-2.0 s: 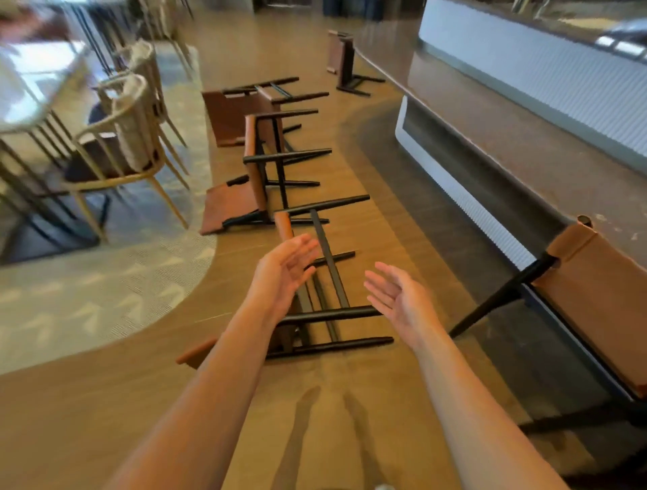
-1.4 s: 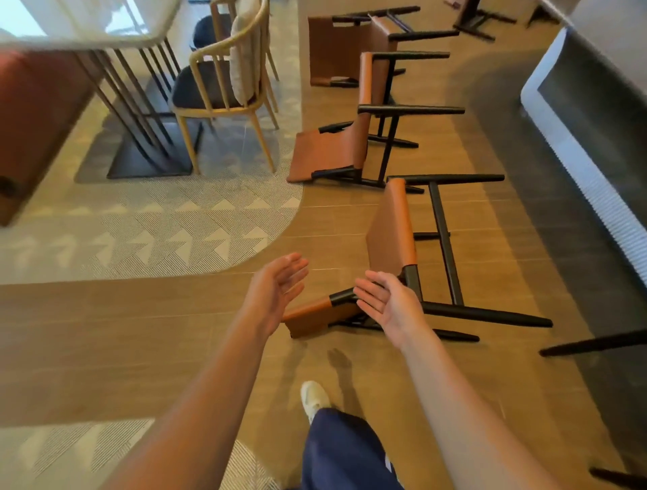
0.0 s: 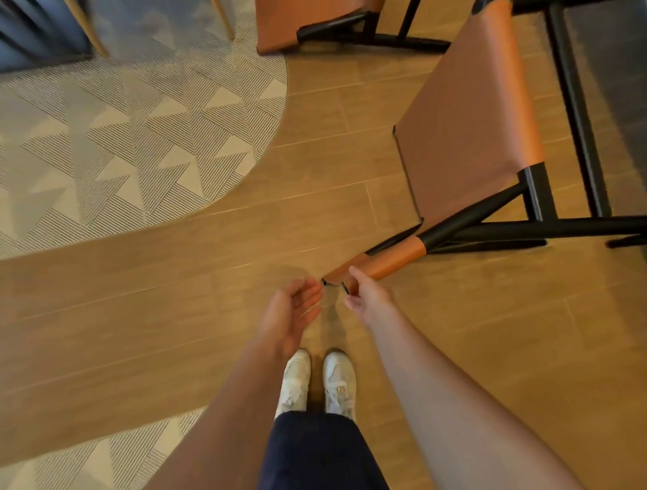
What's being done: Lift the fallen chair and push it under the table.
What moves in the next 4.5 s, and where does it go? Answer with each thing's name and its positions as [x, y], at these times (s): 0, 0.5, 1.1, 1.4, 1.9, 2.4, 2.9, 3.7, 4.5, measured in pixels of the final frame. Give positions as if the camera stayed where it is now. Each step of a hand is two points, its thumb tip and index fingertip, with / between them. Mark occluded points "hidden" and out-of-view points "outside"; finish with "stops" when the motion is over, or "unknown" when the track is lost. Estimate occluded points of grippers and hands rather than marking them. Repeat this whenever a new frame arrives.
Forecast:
brown leather chair with black frame: [475, 177] [481, 165] [552, 98] [611, 45] [646, 24] outside outside outside outside
left hand: [306, 282]/[319, 282] [302, 273]/[316, 273] [409, 179]/[409, 160] [591, 48]/[580, 15] outside outside outside outside outside
right hand: [346, 267]/[352, 281] [363, 256]/[369, 261] [534, 97]/[531, 120] outside outside outside outside outside outside

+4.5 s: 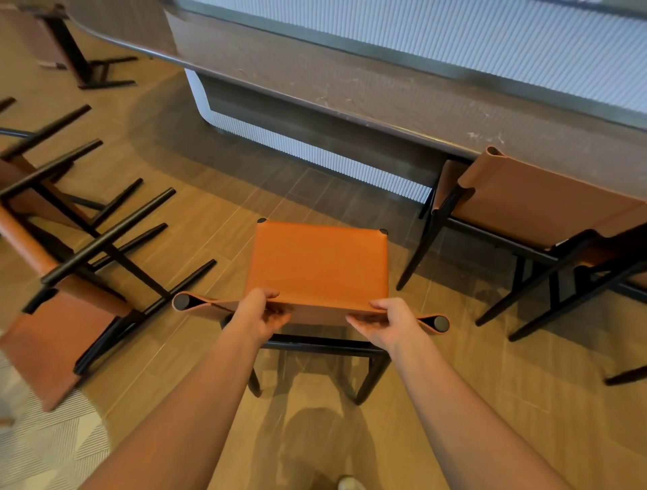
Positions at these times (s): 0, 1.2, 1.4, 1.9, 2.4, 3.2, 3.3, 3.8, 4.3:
brown leather chair with black frame: [318, 298] [324, 232] [323, 220] [329, 210] [331, 201] [333, 178] [338, 170] [360, 146] [356, 159]
left hand: [281, 296]/[279, 293] [295, 170]/[299, 166] [296, 157]/[302, 154] [298, 139]/[305, 143] [304, 116]/[309, 121] [303, 94]/[311, 97] [310, 85]/[318, 86] [340, 74]/[343, 67] [334, 86]/[341, 98]
right hand: [365, 308]/[367, 304] [371, 176]/[373, 177] [370, 161]/[372, 167] [373, 143]/[374, 146] [379, 130]/[387, 145] [375, 98]/[375, 106] [381, 93]/[381, 102] [401, 84]/[402, 87] [390, 109]/[393, 109]

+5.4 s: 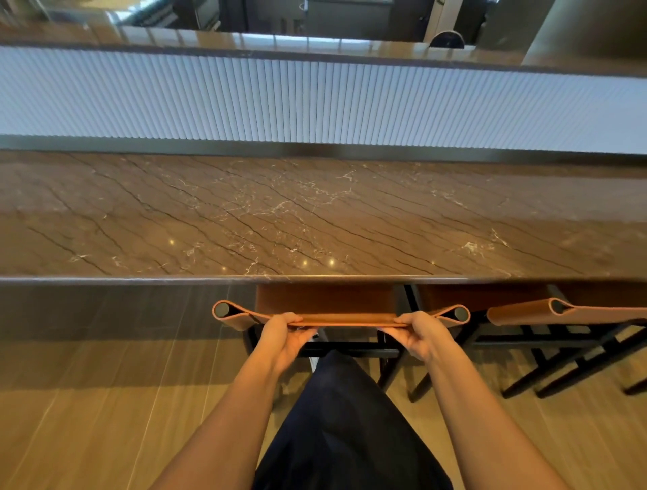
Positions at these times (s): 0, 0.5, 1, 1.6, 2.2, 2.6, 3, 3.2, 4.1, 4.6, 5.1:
brown leather chair with black frame: [339, 321] [338, 309] [341, 313] [272, 357] stops
left hand: [299, 325]/[302, 313] [301, 309]/[307, 306] [295, 298]/[305, 303] [288, 414]/[317, 396] outside unknown
right hand: [396, 326]/[393, 318] [389, 311]/[385, 306] [390, 298]/[382, 304] [422, 345]/[398, 350] outside unknown

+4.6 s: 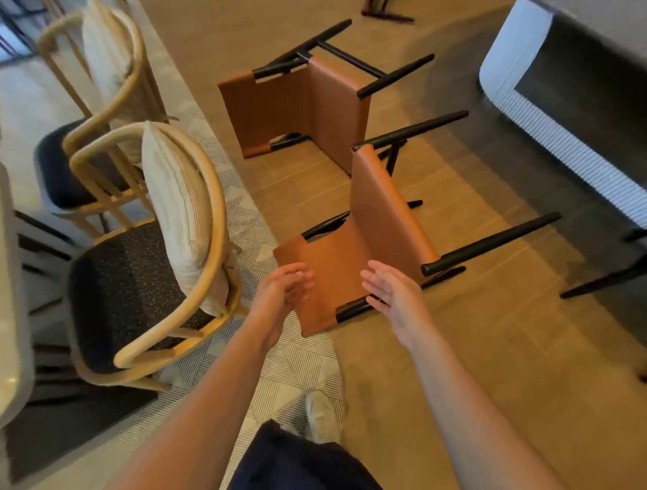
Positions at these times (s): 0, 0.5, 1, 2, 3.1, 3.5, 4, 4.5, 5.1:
brown leather chair with black frame: [369, 242] [369, 242] [369, 242] [369, 242] [359, 259] [366, 261] [396, 252] [454, 204] [499, 160]
left hand: [300, 274]/[307, 267] [299, 273]/[298, 257] [300, 295]/[298, 283] [293, 291]/[294, 285] [292, 296]/[293, 293] [299, 299]/[296, 300] [328, 315]/[332, 309] [392, 236]/[405, 219] [446, 188]/[469, 166]
right hand: [377, 269]/[368, 262] [328, 278]/[340, 262] [319, 300]/[330, 285] [304, 293]/[311, 279] [292, 306]/[299, 287] [298, 312]/[302, 294] [336, 326]/[341, 303] [417, 267]/[419, 247] [507, 226]/[504, 205]

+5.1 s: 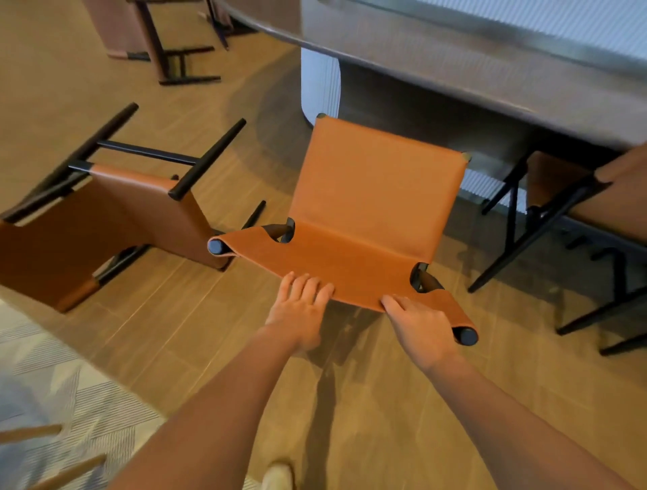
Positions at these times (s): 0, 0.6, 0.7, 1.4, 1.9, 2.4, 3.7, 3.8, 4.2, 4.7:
brown leather chair with black frame: [359, 237] [376, 171] [378, 165] [390, 130] [384, 137] [386, 133] [411, 79] [414, 75] [456, 67] [497, 79]
left hand: [317, 319]/[330, 277] [357, 212]/[368, 178] [361, 193]/[372, 164] [395, 126]/[390, 129] [356, 115]/[345, 136] [363, 104]/[363, 104] [383, 35]/[385, 27] [388, 30]/[390, 21] [442, 8]/outside [482, 26]/[489, 16]
right hand: [408, 334]/[393, 311] [412, 195]/[415, 202] [414, 181]/[418, 187] [429, 128]/[432, 129] [434, 137]/[426, 154] [441, 143]/[436, 150] [462, 51]/[467, 58] [465, 47]/[471, 51] [521, 41]/[530, 33] [566, 45]/[575, 39]

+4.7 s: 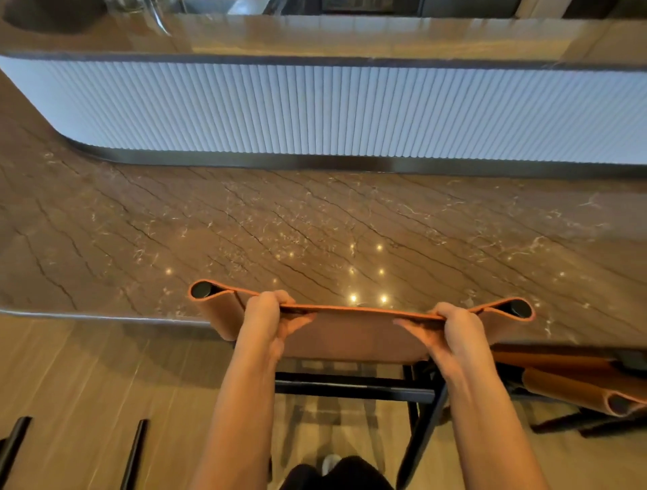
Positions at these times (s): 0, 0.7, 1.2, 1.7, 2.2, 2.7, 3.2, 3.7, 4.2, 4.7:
brown leather chair with black frame: [349, 349] [353, 370] [353, 390] [345, 369] [345, 369] [340, 375] [340, 375] [340, 375] [340, 375] hidden
left hand: [290, 306]/[292, 297] [282, 303]/[284, 314] [282, 396]/[281, 375] [287, 378]/[294, 356] [287, 378]/[292, 360] [271, 412]/[281, 396] outside unknown
right hand: [423, 311]/[433, 304] [409, 314]/[417, 327] [409, 406]/[416, 391] [395, 384]/[404, 372] [392, 373]/[401, 364] [398, 385]/[373, 398] outside outside unknown

